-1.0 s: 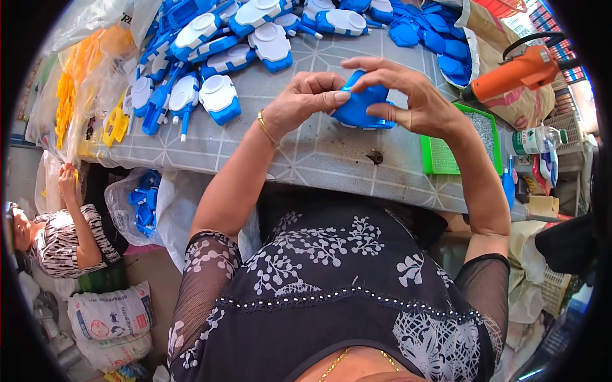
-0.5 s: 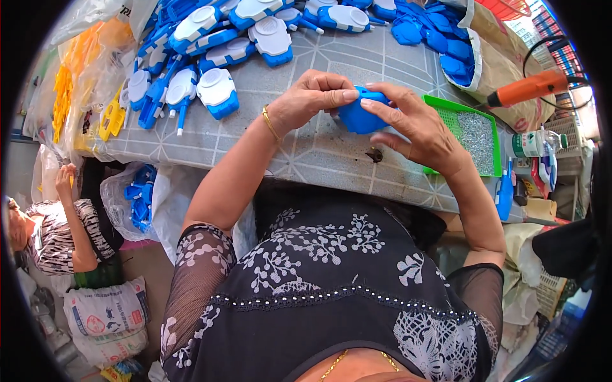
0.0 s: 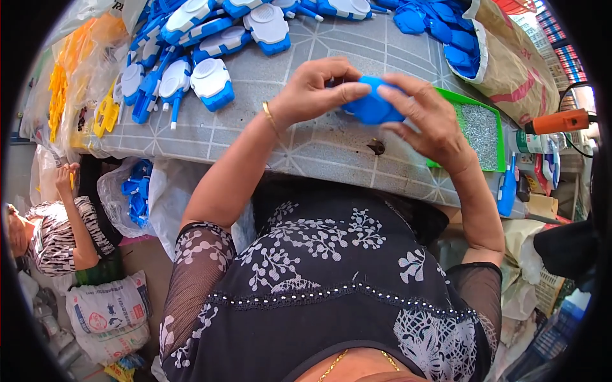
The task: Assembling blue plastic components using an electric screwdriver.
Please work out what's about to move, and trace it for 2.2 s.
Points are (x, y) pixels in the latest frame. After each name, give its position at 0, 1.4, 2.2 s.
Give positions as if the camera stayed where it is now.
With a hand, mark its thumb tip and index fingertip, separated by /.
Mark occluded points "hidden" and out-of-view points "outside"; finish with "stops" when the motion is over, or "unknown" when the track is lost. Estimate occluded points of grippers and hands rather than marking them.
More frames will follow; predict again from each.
orange electric screwdriver: (558, 122) (558, 122) (553, 97)
left hand: (365, 97)/(362, 88) (368, 122)/(367, 81) (361, 121)/(362, 82)
right hand: (389, 125)/(382, 88) (472, 95)/(488, 85) (543, 77)/(544, 75)

